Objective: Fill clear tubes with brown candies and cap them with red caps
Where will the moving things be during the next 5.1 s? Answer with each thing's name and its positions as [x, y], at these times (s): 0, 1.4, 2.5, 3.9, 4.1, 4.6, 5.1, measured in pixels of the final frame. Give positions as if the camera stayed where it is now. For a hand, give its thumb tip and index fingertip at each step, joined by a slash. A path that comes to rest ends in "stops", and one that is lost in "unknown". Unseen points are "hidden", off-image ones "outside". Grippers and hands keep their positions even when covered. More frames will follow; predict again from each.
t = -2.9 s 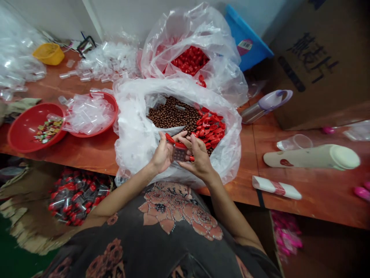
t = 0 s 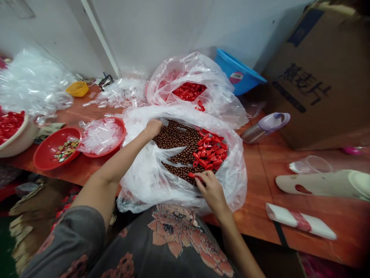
clear plastic tube: [164, 122] [180, 144] [181, 136] [174, 174] [174, 174] [179, 184] [174, 184]
red cap: [193, 176] [204, 166] [203, 165] [183, 170] [183, 171] [180, 175] [178, 174]
left hand: [159, 129]/[162, 128] [181, 146]/[182, 140] [188, 136]/[187, 133] [179, 179]/[185, 173] [179, 179]/[184, 174] [178, 168]/[185, 171] [171, 163]/[186, 167]
right hand: [197, 177]/[193, 174] [202, 169]/[210, 155] [200, 170]/[205, 157] [187, 171]/[182, 168] [184, 176]/[180, 169] [172, 188]/[176, 172] [189, 173]/[189, 166]

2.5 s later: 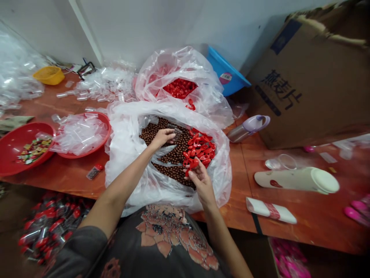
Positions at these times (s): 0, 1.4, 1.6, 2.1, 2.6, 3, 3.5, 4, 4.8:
clear plastic tube: [172, 135] [164, 175] [164, 176] [169, 186] [164, 186] [167, 184] [157, 188] hidden hidden
red cap: [193, 165] [173, 171] [173, 173] [170, 176] [168, 176] [169, 174] [158, 177] hidden hidden
left hand: [178, 136]/[178, 132] [169, 181]/[175, 174] [169, 181]/[175, 175] [168, 169]/[175, 172] [161, 164]/[176, 168] [165, 163]/[174, 177] [153, 168]/[168, 174] unknown
right hand: [190, 171]/[195, 157] [177, 173]/[172, 170] [175, 178]/[171, 171] [162, 191]/[166, 174] [179, 174]/[180, 167] [162, 189]/[167, 168] [151, 197]/[155, 173] [157, 188]/[153, 171] [185, 170]/[180, 164]

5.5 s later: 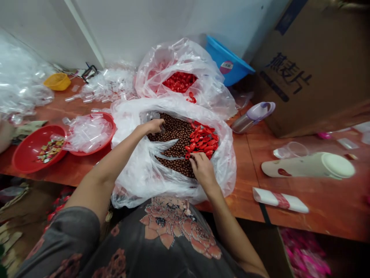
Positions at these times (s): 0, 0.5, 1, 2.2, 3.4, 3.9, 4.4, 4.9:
clear plastic tube: [161, 129] [165, 137] [170, 157] [174, 166] [174, 176] [178, 178] [177, 174] [175, 176]
red cap: hidden hidden [190, 150] [187, 161] [182, 170] [180, 169] stops
left hand: [160, 132]/[165, 126] [167, 142]/[171, 133] [171, 162]/[175, 154] [176, 174]/[179, 166] [178, 179]/[184, 173] [177, 177]/[181, 171] [180, 177]/[185, 169] [174, 162]/[183, 175]
right hand: [191, 158]/[188, 154] [185, 162]/[184, 158] [195, 154]/[194, 154] [186, 164]/[189, 158] [183, 176]/[181, 167] [170, 183]/[176, 167] [189, 168]/[190, 159] [169, 184]/[179, 159]

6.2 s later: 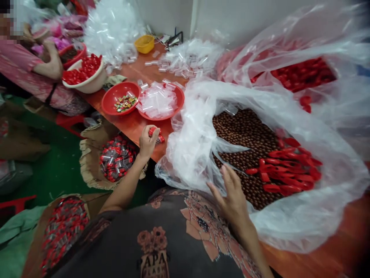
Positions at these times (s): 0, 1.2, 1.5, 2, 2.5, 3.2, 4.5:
clear plastic tube: hidden hidden [238, 126] [249, 134] [239, 128] [259, 139] [248, 167]
red cap: hidden hidden hidden [265, 166] [262, 174] [278, 189] [271, 171]
right hand: [211, 183]/[224, 167] [261, 189]/[255, 182] [277, 188]/[270, 181] [266, 169]/[270, 158] [263, 177]/[264, 169] [268, 190]/[270, 187] [277, 177]/[280, 168]

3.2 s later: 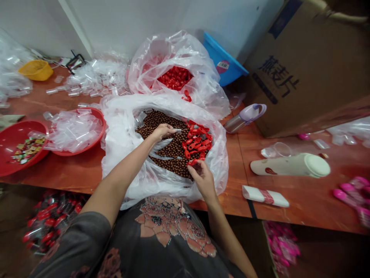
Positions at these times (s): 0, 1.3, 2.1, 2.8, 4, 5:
clear plastic tube: [175, 131] [167, 160] [167, 171] [165, 170] [165, 171] [167, 172]
red cap: [194, 162] [179, 155] [172, 162] [172, 163] [170, 167] [172, 168]
left hand: [178, 131]/[173, 129] [170, 166]/[174, 156] [168, 172]/[173, 168] [167, 174]/[173, 166] [169, 178]/[175, 168] [171, 178]/[175, 166]
right hand: [189, 166]/[191, 163] [182, 158]/[183, 150] [176, 162]/[177, 148] [176, 165]/[170, 156] [180, 175]/[171, 168] [176, 177]/[171, 167]

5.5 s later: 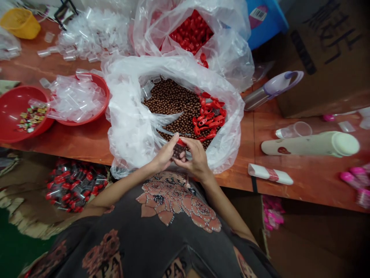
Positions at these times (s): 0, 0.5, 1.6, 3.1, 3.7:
clear plastic tube: [179, 151] [176, 154] [91, 140] hidden [100, 139]
red cap: [181, 143] [180, 144] [92, 136] hidden hidden
clear plastic tube: hidden hidden hidden [151, 86] [172, 104]
red cap: hidden hidden hidden [199, 140] [197, 149]
left hand: [178, 132]/[191, 145] [178, 137]/[187, 135] [98, 133]/[98, 130] [154, 90]/[151, 84] [174, 107]/[173, 106]
right hand: [175, 156]/[180, 139] [192, 143]/[192, 138] [186, 135]/[187, 123] [202, 138]/[204, 128] [193, 149]/[191, 148]

